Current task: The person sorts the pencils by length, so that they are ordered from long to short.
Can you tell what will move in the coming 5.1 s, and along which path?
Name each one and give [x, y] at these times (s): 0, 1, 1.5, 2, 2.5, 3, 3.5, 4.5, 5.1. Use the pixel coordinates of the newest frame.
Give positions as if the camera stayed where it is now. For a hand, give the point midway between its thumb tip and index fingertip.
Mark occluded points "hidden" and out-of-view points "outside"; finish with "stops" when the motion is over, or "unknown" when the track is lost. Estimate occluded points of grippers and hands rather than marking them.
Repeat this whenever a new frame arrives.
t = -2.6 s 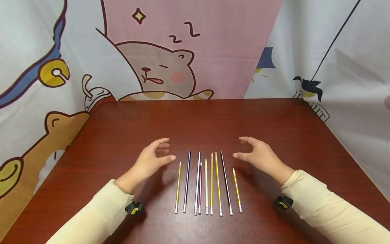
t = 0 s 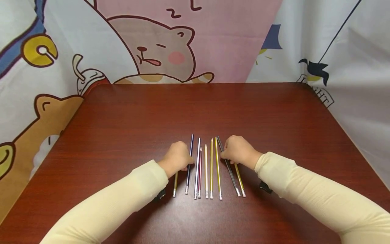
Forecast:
dark blue pencil: [190, 164] [190, 154] [185, 141] [179, 127] [173, 118] [169, 111] [168, 111] [170, 116] [171, 116]
black pencil: [229, 167] [226, 157] [219, 143] [206, 130] [195, 119] [189, 117] [188, 117] [185, 119] [184, 118]
left hand: [194, 161] [194, 151] [190, 137] [184, 125] [178, 116] [175, 110] [173, 110] [176, 115] [177, 115]
right hand: [230, 156] [228, 145] [222, 132] [210, 120] [198, 110] [193, 110] [191, 110] stops

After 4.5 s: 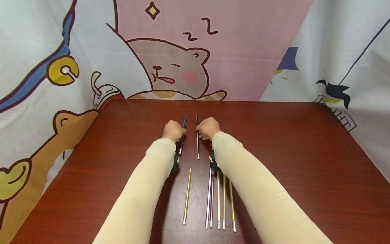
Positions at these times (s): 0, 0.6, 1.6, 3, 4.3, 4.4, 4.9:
left hand: [188, 132] [189, 132] [191, 134] [189, 125] [199, 148] [201, 152] [210, 172]
right hand: [201, 129] [201, 129] [198, 128] [205, 115] [233, 144] [234, 147] [238, 165]

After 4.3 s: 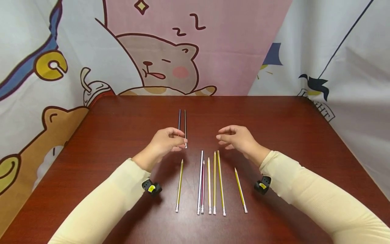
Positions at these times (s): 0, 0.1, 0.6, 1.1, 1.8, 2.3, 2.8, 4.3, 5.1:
blue and white striped pencil: [200, 182] [200, 182] [200, 182] [200, 182] [201, 182] [199, 182] [199, 181] [195, 161] [199, 141]
unsharpened yellow pencil: [221, 183] [221, 183] [221, 183] [221, 183] [221, 183] [221, 181] [223, 179] [223, 156] [217, 139]
left hand: [190, 140] [192, 144] [200, 162] [204, 171] [205, 177] [203, 178] [203, 179] [199, 159] [203, 139]
right hand: [222, 135] [223, 138] [227, 155] [227, 165] [225, 175] [226, 175] [227, 175] [226, 151] [220, 134]

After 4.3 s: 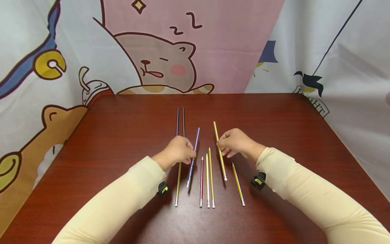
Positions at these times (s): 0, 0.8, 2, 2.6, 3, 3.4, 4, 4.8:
blue and white striped pencil: [193, 157] [197, 137] [192, 125] stops
unsharpened yellow pencil: [220, 151] [214, 135] [202, 125] [200, 125] [199, 125] stops
left hand: [197, 155] [201, 135] [196, 123] [195, 123] [194, 123] [194, 121] stops
right hand: [223, 147] [217, 131] [205, 121] [203, 121] stops

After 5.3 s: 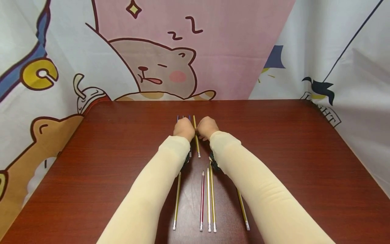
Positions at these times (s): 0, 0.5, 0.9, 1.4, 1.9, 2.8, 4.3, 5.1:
left hand: [194, 128] [189, 128] [183, 131] [186, 135] [189, 140] [201, 161] [218, 185] [222, 184]
right hand: [201, 132] [205, 127] [209, 126] [212, 128] [214, 133] [220, 150] [226, 164] [229, 165]

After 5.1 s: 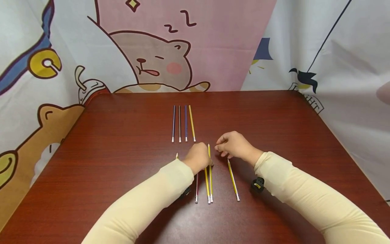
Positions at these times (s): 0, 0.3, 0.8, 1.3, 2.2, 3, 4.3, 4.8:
long sharpened yellow pencil: [210, 173] [210, 172] [207, 169] [204, 165] [196, 162] [194, 159] [196, 132] [196, 125]
medium sharpened yellow pencil: [207, 178] [207, 178] [207, 178] [207, 178] [203, 175] [213, 169] [214, 138] [210, 129]
left hand: [215, 164] [216, 163] [214, 162] [209, 159] [201, 156] [198, 153] [200, 127] [199, 120]
right hand: [221, 148] [222, 147] [223, 150] [216, 163] [210, 163] [214, 158] [215, 129] [212, 121]

